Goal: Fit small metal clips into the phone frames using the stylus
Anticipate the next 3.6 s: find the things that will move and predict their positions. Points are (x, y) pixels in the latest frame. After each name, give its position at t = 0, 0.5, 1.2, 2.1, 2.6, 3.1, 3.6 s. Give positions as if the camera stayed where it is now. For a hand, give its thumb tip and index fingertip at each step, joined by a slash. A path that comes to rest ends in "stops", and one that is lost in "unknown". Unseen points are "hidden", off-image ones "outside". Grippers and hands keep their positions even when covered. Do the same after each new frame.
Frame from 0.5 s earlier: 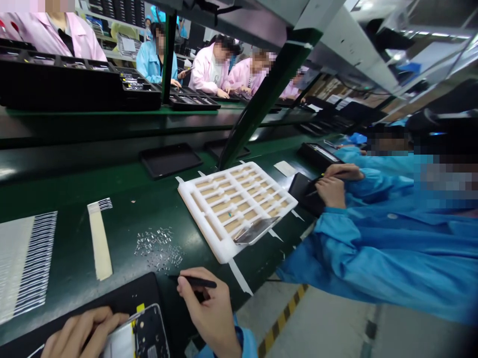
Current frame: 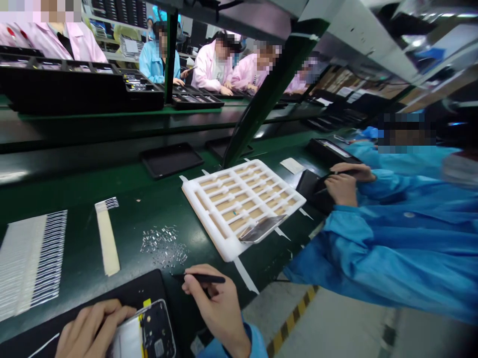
black tweezer-like stylus: (203, 278) (169, 304) (166, 298) (168, 300) (169, 316) (168, 335) hidden
right hand: (187, 273)/(184, 276) (147, 315)/(144, 321) (146, 304)/(144, 312) (151, 304)/(145, 310) (151, 318)/(142, 314) (148, 325)/(142, 325) (150, 335)/(138, 336)

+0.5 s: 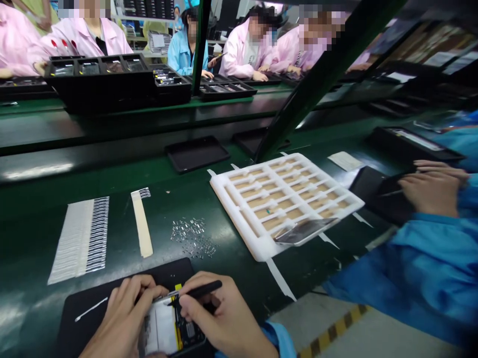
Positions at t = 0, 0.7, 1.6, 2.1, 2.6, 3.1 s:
black tweezer-like stylus: (199, 290) (196, 284) (197, 286) (199, 301) (200, 318) hidden
right hand: (179, 296)/(176, 301) (177, 286)/(175, 293) (181, 287)/(175, 291) (182, 300)/(174, 294) (181, 305)/(174, 304) (183, 314)/(171, 313)

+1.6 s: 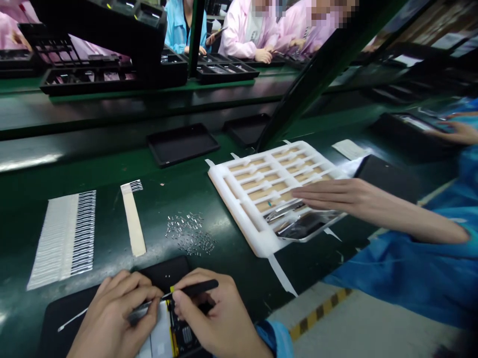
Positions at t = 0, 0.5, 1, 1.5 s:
black tweezer-like stylus: (193, 289) (195, 307) (196, 329) hidden
left hand: (160, 298)/(163, 297) (160, 299)/(162, 293) (154, 320)/(156, 296) (155, 329)/(158, 299)
right hand: (175, 291)/(169, 296) (176, 307)/(167, 301) (174, 314)/(167, 313) (176, 325)/(164, 322)

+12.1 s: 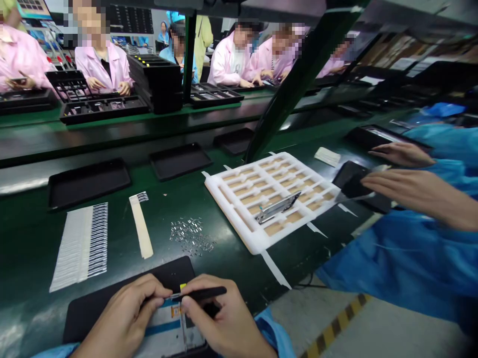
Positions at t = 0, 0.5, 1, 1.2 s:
left hand: (165, 294)/(170, 306) (167, 295)/(173, 299) (167, 294)/(175, 301) (167, 293)/(180, 295)

